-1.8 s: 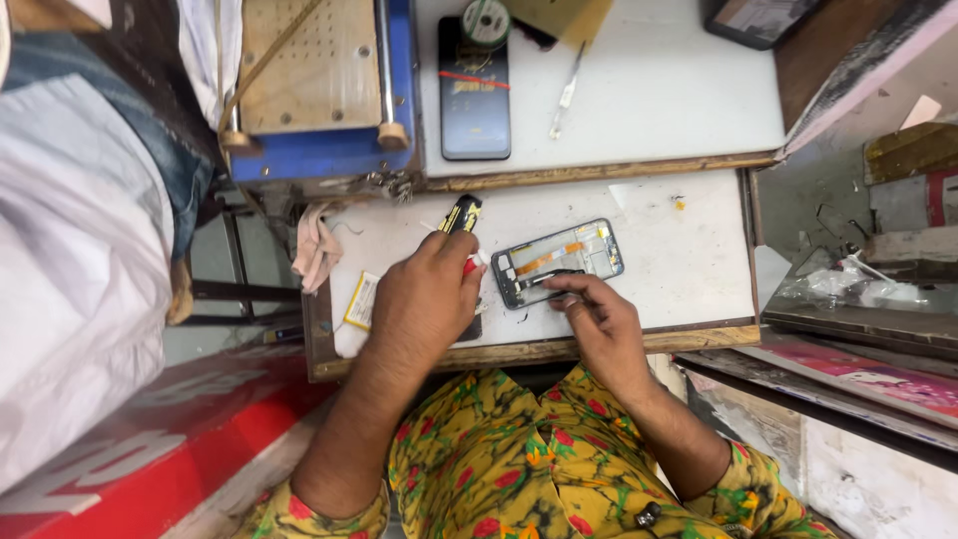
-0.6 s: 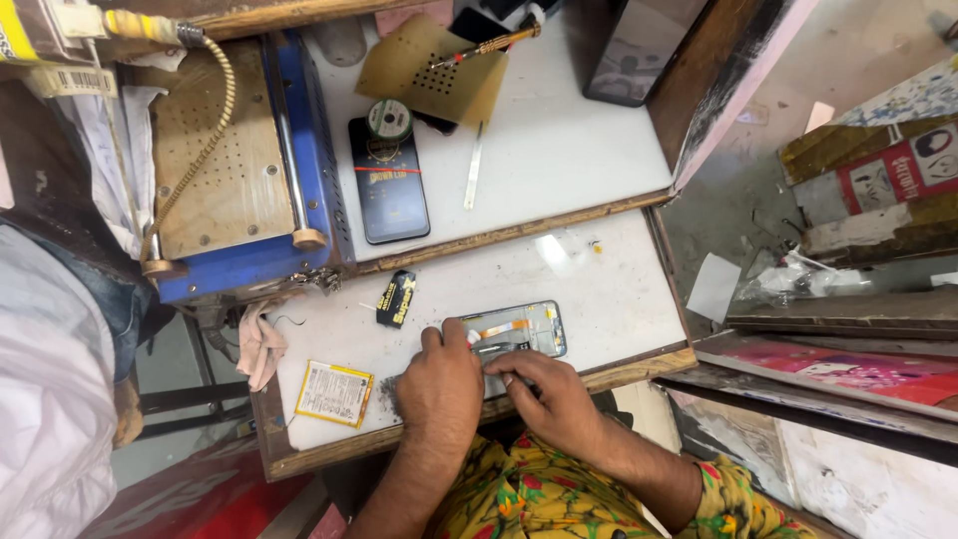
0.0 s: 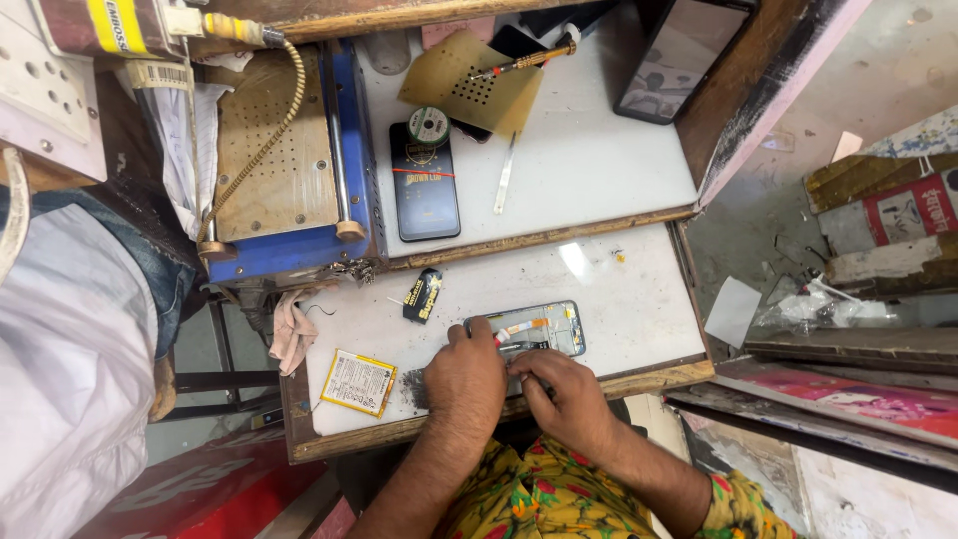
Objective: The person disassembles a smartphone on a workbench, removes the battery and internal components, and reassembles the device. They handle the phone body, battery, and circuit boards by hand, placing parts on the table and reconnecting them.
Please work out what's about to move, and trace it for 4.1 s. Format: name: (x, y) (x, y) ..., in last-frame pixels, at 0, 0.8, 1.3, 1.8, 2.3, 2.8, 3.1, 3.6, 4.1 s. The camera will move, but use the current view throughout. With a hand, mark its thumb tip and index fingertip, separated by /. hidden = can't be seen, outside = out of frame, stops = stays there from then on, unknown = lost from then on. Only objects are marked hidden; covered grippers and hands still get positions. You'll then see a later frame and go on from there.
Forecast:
red and white screwdriver: (498, 340) (482, 336) (472, 333) (490, 321) (489, 320) (479, 333) (473, 340) (334, 322) (334, 322)
left hand: (490, 351)/(475, 334) (486, 346)/(473, 331) (484, 338)/(460, 323) (495, 340)/(471, 312) (500, 351)/(474, 308) (497, 343)/(477, 320) (464, 340)/(451, 316) (398, 345)/(389, 327) (493, 351)/(480, 347)
right hand: (528, 377)/(516, 367) (530, 370)/(518, 364) (535, 370)/(525, 363) (537, 370)/(524, 364) (534, 370)/(524, 363) (534, 370)/(525, 363) (534, 370)/(522, 365) (546, 367)/(534, 364) (535, 371)/(516, 350)

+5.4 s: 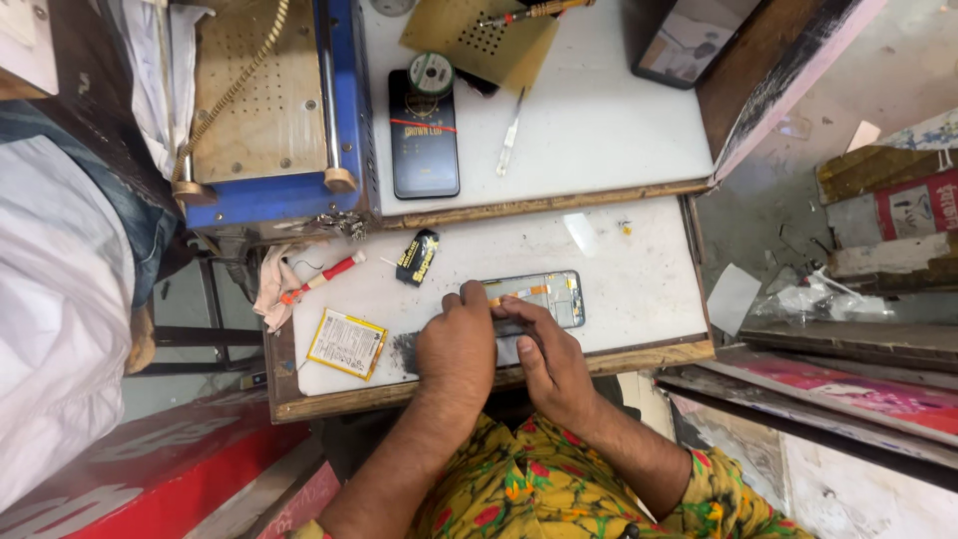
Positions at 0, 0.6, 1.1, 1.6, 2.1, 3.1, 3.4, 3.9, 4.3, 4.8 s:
small metal blade: hidden hidden hidden hidden (366, 329) (438, 349) stops
left hand: (478, 310)/(472, 301) (279, 371)/(269, 366) (303, 324)/(290, 308) (327, 242)/(308, 240) (368, 339)/(363, 316) (467, 366)/(458, 361) (465, 357)/(459, 360) (474, 364)/(464, 365) (463, 361)/(456, 360) (461, 362)/(454, 357)
right hand: (521, 336)/(509, 302) (547, 334)/(534, 307) (743, 301)/(761, 271) (572, 428)/(571, 388) (504, 373)/(483, 355) (503, 348)/(494, 333) stops

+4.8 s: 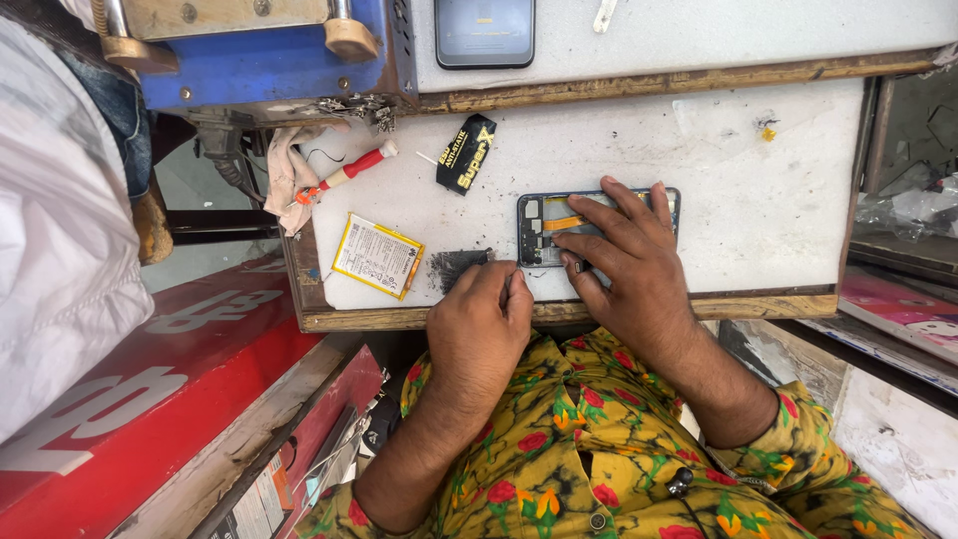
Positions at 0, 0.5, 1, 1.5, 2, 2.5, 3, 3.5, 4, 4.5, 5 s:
dark square pad: (457, 268) (457, 268) (457, 268) (457, 268) (457, 268) (457, 268) (457, 268) (457, 268) (470, 271) (445, 265) (359, 179)
small metal blade: (489, 256) (488, 258) (476, 251) (462, 243) (448, 235) (370, 177) (370, 177) (370, 177) (370, 177) (370, 177) hidden
black phone speaker cover: (531, 231) (531, 231) (531, 231) (531, 231) (531, 231) (531, 231) (532, 231) (476, 186) (458, 181) stops
left hand: (517, 276)/(509, 269) (532, 278)/(521, 284) (507, 267)/(502, 265) (518, 276)/(518, 267) (458, 247)/(452, 224) (442, 218)/(423, 177) (533, 278)/(535, 213) (456, 184)/(454, 174) (472, 284)/(457, 229) (427, 276)/(429, 256) (404, 249)/(384, 216)
right hand: (567, 263)/(560, 245) (567, 262)/(559, 244) (565, 263)/(557, 244) (566, 262)/(559, 242) (570, 259)/(564, 236) (600, 244)/(585, 235) (602, 246)/(581, 234) (602, 248)/(578, 239) (590, 251)/(575, 245) (586, 252)/(576, 245) (604, 255)/(597, 247)

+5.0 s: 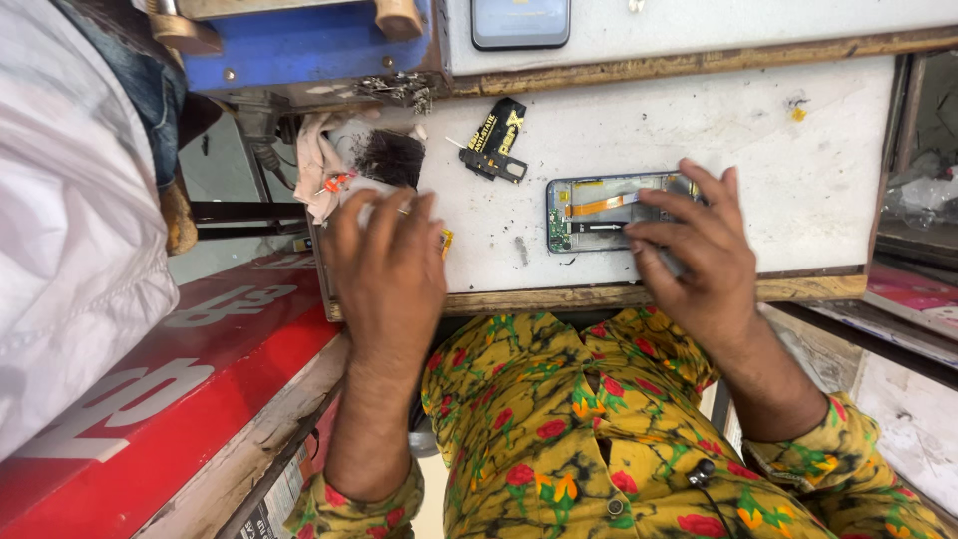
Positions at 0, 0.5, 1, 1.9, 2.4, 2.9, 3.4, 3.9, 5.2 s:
left hand: (444, 230)/(427, 196) (518, 229)/(517, 210) (527, 230)/(528, 211) (523, 231)/(535, 211) (506, 245)/(500, 229) (534, 239)/(530, 234) (509, 220)/(508, 199) (438, 55)/(393, 74) (515, 222)/(497, 183)
right hand: (641, 241)/(635, 233) (712, 214)/(709, 209) (696, 244)/(710, 183) (722, 220)/(743, 162) (724, 219)/(742, 167) (727, 218)/(745, 166) (730, 207)/(746, 157) (739, 204)/(750, 159) (749, 206)/(754, 161)

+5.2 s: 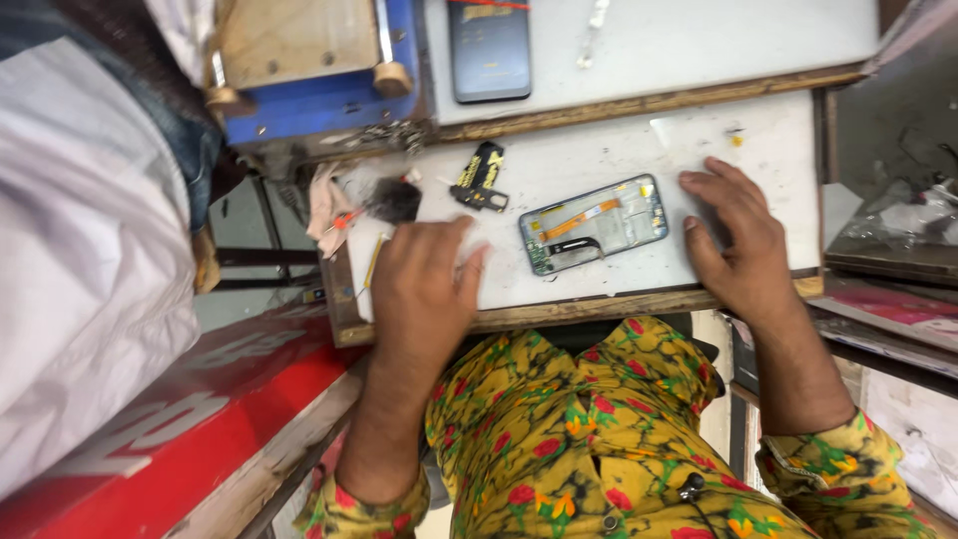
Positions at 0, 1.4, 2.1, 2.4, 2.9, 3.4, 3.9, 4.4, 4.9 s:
opened smartphone frame: (593, 225) (554, 139) (549, 174) (555, 170) (513, 225) (556, 222) (575, 203) stops
black phone display panel: hidden (570, 232) (661, 207) (593, 243) (586, 253) (683, 236) (613, 260) (523, 226) (606, 240)
left hand: (487, 252)/(467, 219) (540, 237)/(493, 157) (557, 274)/(467, 195) (553, 277)/(461, 202) (511, 283)/(443, 236) (546, 275)/(503, 216) (581, 277)/(573, 254) (476, 254)/(479, 253) (560, 300)/(578, 278)
right hand: (694, 223)/(690, 185) (574, 278)/(563, 216) (576, 239)/(574, 225) (623, 225)/(618, 214) (591, 281)/(583, 224) (655, 279)/(668, 217) (592, 300)/(610, 235) (645, 244)/(653, 218) (621, 252)/(594, 235)

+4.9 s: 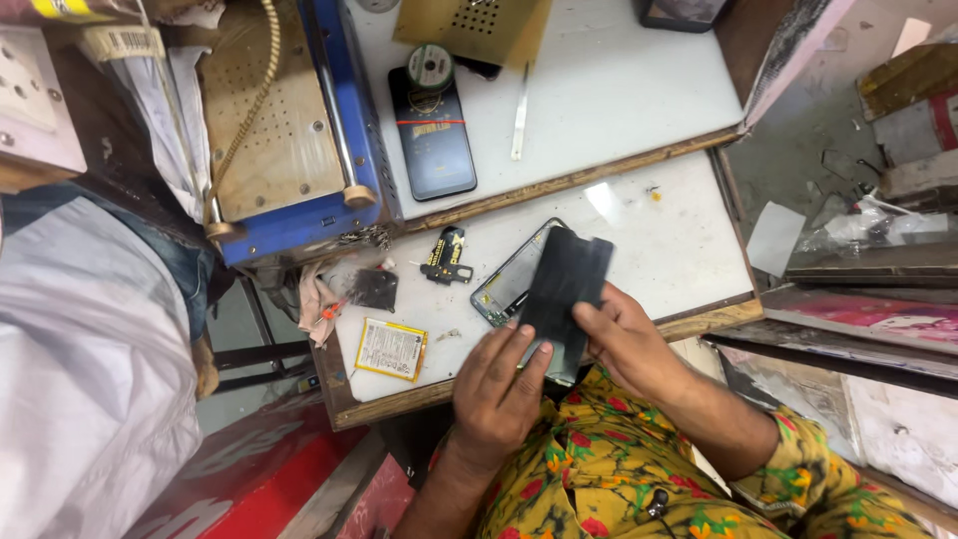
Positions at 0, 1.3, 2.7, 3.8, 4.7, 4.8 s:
opened smartphone frame: (516, 277) (516, 277) (572, 262) (608, 264) (602, 268) (602, 269)
black phone display panel: (564, 302) (673, 221) (657, 221) stops
left hand: (536, 361)/(545, 340) (494, 348)/(474, 304) (492, 327)/(507, 314) (568, 336)/(558, 309) (567, 333)/(564, 317) (567, 330)/(570, 311)
right hand: (585, 308)/(561, 296) (686, 223)/(692, 179) (624, 254)/(615, 226) (680, 239)/(621, 193) (671, 239)/(601, 206) (668, 236)/(591, 209)

